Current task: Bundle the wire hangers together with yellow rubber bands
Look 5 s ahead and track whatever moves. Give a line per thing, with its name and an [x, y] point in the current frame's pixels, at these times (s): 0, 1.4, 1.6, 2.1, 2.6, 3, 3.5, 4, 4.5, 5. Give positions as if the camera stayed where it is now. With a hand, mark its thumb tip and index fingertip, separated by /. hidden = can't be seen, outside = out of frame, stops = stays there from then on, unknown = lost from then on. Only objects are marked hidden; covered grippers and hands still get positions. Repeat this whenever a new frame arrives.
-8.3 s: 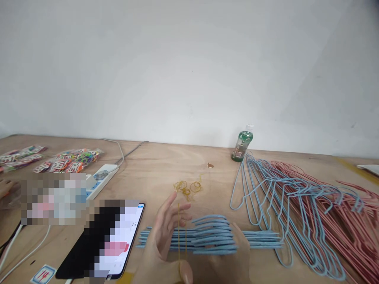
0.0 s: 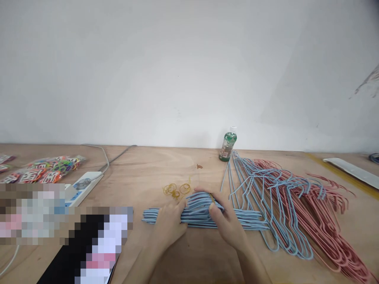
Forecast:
right hand: [209, 204]/[197, 191] [207, 193]/[204, 181] [209, 198]/[206, 185] [205, 201]/[200, 191] [212, 215]/[208, 190] [215, 214]/[210, 194] [212, 214]/[208, 205] [210, 220]/[206, 208] [211, 224]/[206, 202] [212, 216]/[206, 199]

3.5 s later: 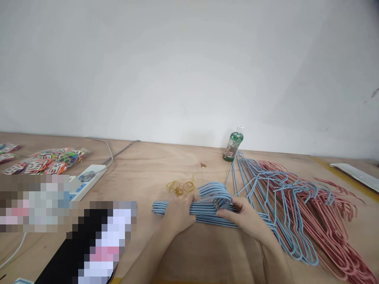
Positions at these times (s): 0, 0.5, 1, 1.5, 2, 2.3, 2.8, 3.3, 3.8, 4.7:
bundle of blue wire hangers: [212, 210] [212, 209] [213, 211] [212, 208] [212, 209] [212, 208] [211, 208] [213, 207] [217, 214] [234, 215]
left hand: [190, 211]/[194, 205] [190, 211]/[193, 204] [190, 213]/[194, 204] [190, 212]/[194, 205] [190, 211]/[193, 204] [190, 210]/[193, 205] [191, 210]/[193, 205] [188, 211]/[193, 201] [189, 209]/[190, 210] [167, 185]/[169, 187]
right hand: [218, 213]/[213, 204] [215, 219]/[211, 207] [216, 224]/[210, 201] [217, 216]/[211, 198] [215, 214]/[212, 210] [218, 223]/[213, 195] [214, 218]/[211, 207] [226, 204]/[223, 204] [227, 207]/[227, 209] [237, 210]/[238, 214]

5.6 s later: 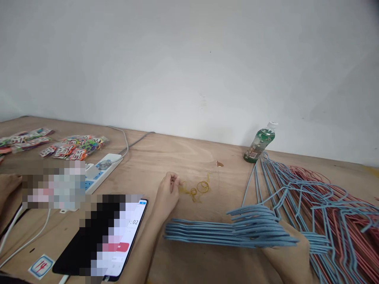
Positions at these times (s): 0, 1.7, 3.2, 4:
bundle of blue wire hangers: [249, 234] hidden [273, 228] [281, 230]
yellow rubber band: hidden hidden [276, 228] [291, 232]
yellow rubber band: [181, 187] [180, 190] [191, 220] [205, 211]
left hand: [179, 179]/[179, 181] [183, 195]/[178, 166] [204, 246]/[204, 201] [216, 224]/[201, 181]

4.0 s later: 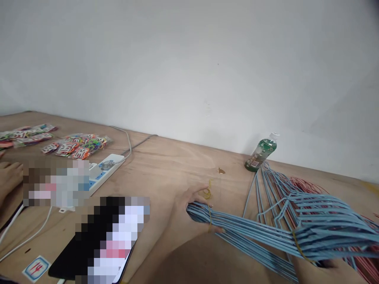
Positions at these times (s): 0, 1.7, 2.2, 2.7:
bundle of blue wire hangers: [287, 241] [293, 230] [281, 239] [270, 231]
yellow rubber band: [298, 243] [307, 235] [294, 250] [276, 234]
yellow rubber band: [210, 217] [221, 200] [208, 193] [207, 192]
left hand: [221, 232]/[206, 187] [219, 207]/[217, 218] [204, 200]/[195, 209] [203, 202]/[195, 209]

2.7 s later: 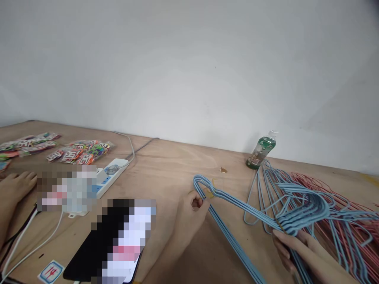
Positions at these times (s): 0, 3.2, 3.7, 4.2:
bundle of blue wire hangers: [274, 224] [286, 245] [281, 230] [268, 224]
yellow rubber band: [211, 191] [214, 219] [211, 195] [201, 185]
left hand: [207, 200]/[200, 208] [216, 221]/[212, 212] [207, 190]/[201, 186] [206, 190]/[216, 198]

